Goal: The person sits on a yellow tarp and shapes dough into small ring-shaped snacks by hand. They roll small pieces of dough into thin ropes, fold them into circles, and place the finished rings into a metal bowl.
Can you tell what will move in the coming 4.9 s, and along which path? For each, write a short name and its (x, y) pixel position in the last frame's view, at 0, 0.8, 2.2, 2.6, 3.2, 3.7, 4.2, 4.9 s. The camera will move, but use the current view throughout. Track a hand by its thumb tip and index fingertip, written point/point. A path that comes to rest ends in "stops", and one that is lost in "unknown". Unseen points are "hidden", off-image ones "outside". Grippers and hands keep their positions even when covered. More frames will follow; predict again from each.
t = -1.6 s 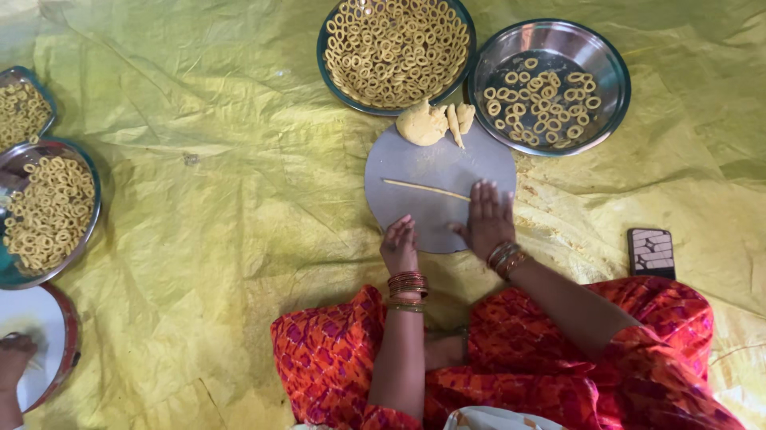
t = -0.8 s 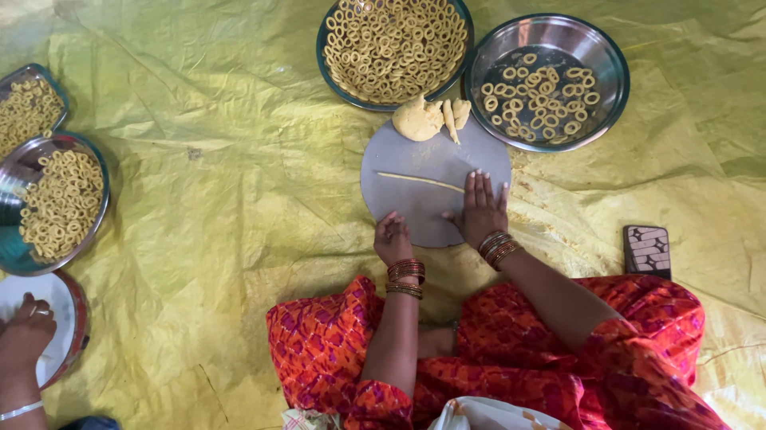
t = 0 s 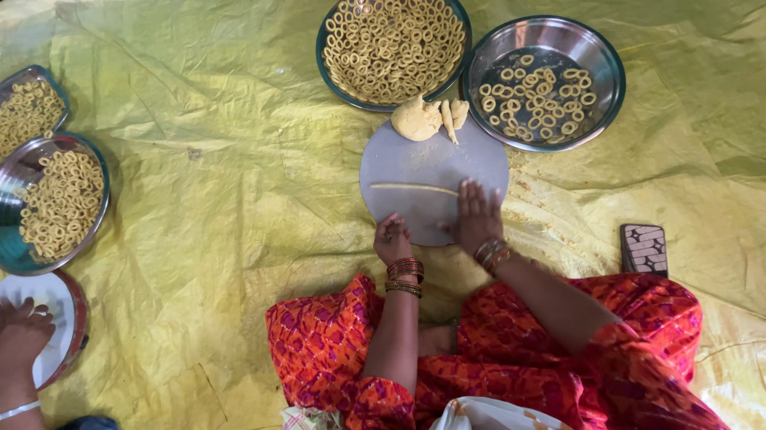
thin dough rope: (426, 188) (435, 183) (437, 195) (435, 182) (430, 188) (438, 190) (444, 180) (444, 169)
right hand: (441, 224)/(466, 183) (482, 201)/(481, 195) (424, 241)/(428, 194) (415, 213)/(434, 170) (428, 217)/(452, 174) (434, 222)/(455, 177) (450, 195)/(479, 159) (450, 219)/(474, 177)

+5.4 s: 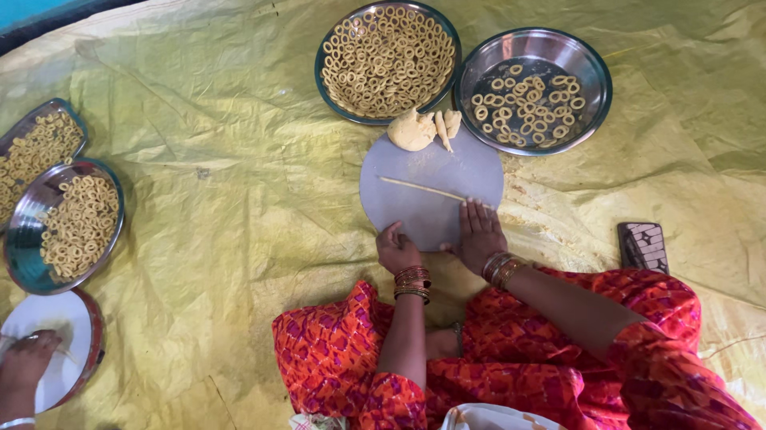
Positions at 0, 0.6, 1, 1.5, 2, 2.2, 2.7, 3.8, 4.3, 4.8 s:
thin dough rope: (436, 191) (440, 188) (441, 188) (447, 181) (446, 178) (440, 182) (433, 189) (431, 193) (432, 183) (424, 199)
right hand: (443, 243)/(465, 202) (452, 224)/(479, 187) (453, 223)/(479, 188) (459, 212)/(489, 176) (459, 214)/(490, 180) (456, 235)/(479, 195) (441, 259)/(462, 214) (433, 259)/(451, 215) (443, 223)/(470, 183) (431, 249)/(445, 206)

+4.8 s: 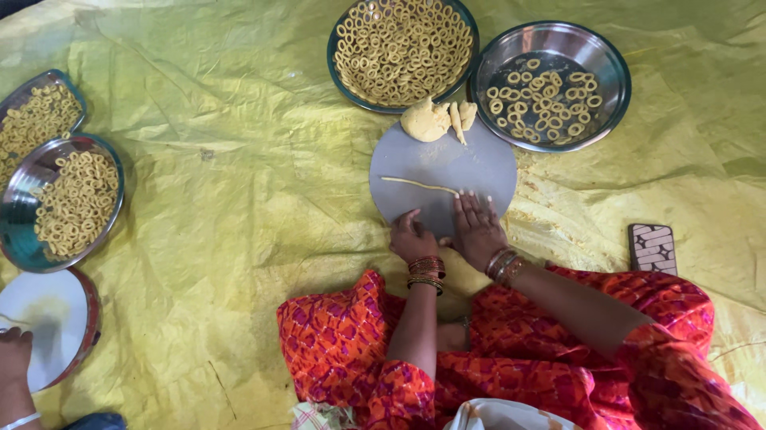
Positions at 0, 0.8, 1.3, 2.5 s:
thin dough rope: (437, 188) (440, 172) (444, 183) (436, 184)
right hand: (442, 238)/(458, 195) (439, 190)/(467, 154) (422, 213)/(435, 171) (448, 241)/(452, 202)

